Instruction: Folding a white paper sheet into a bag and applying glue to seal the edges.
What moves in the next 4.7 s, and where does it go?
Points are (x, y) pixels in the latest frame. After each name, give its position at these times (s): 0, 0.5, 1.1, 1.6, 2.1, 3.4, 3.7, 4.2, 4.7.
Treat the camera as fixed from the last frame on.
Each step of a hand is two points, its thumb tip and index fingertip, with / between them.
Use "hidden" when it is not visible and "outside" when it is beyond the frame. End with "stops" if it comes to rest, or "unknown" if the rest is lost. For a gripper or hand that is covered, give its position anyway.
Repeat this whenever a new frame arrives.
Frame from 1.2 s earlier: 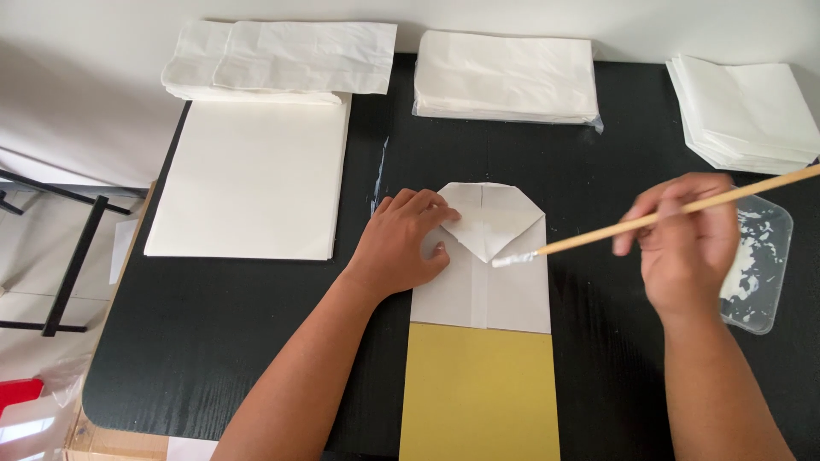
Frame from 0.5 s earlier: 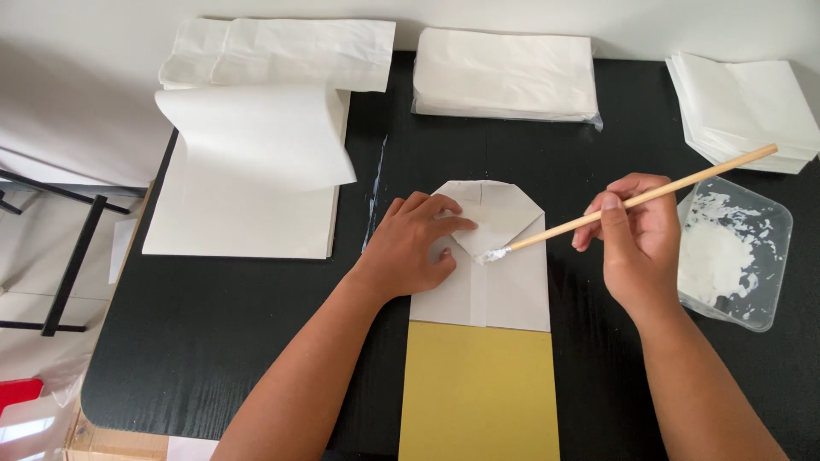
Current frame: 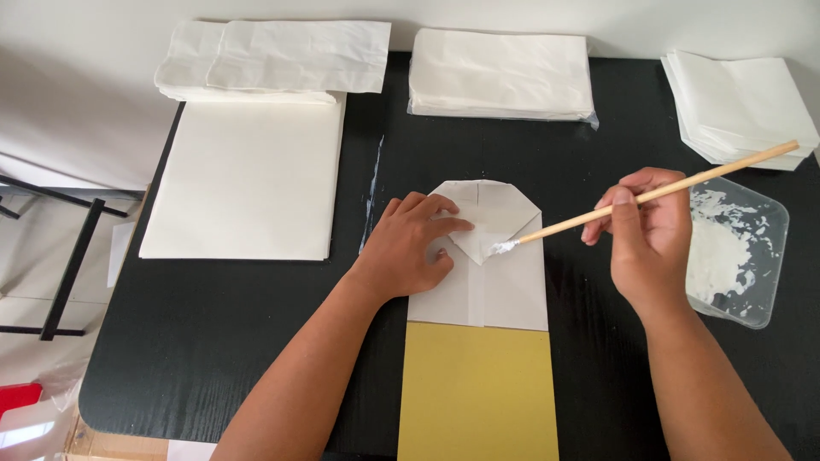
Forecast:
long wooden glue brush: (644, 197) (676, 190) outside outside (780, 269) stops
left hand: (443, 253)/(468, 229) (445, 254)/(468, 224) (463, 253)/(474, 215) (462, 254)/(474, 219) (456, 241)/(464, 209) (443, 232)/(447, 197) (443, 232)/(446, 197) (444, 230)/(445, 198) (443, 236)/(448, 222)
right hand: (621, 189)/(628, 185) (659, 182)/(670, 176) outside outside (733, 374)/(771, 347) (493, 233)/(495, 188) (490, 231)/(497, 185) (489, 224)/(494, 185) (485, 231)/(471, 231)

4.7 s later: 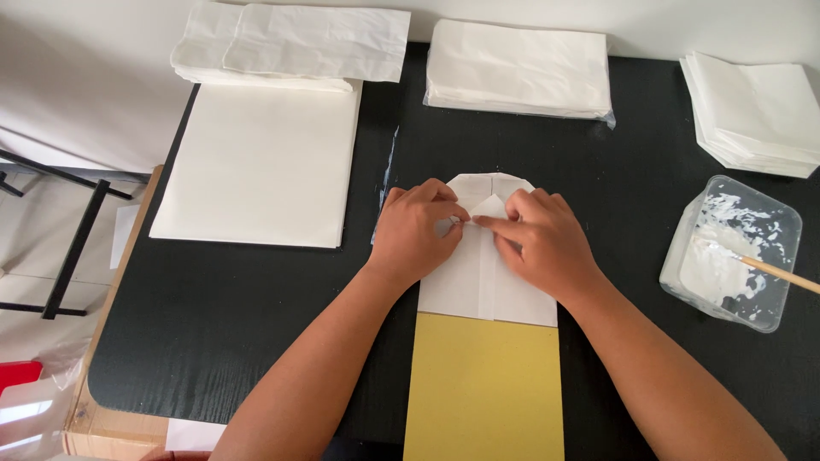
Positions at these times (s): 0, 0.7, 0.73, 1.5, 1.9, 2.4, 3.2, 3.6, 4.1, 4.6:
left hand: (456, 231)/(461, 217) (455, 239)/(462, 227) (455, 239)/(462, 227) (477, 243)/(485, 209) (483, 248)/(487, 208) (482, 250)/(487, 208) (472, 254)/(478, 219) (467, 238)/(471, 211) (442, 242)/(450, 228) (454, 245)/(457, 229)
right hand: (498, 228)/(484, 227) (500, 239)/(482, 205) (501, 237)/(485, 203) (522, 238)/(500, 215) (539, 244)/(520, 231) (543, 239)/(529, 231) (521, 224)/(503, 202) (520, 227)/(502, 206) (509, 241)/(482, 197) (509, 237)/(485, 187)

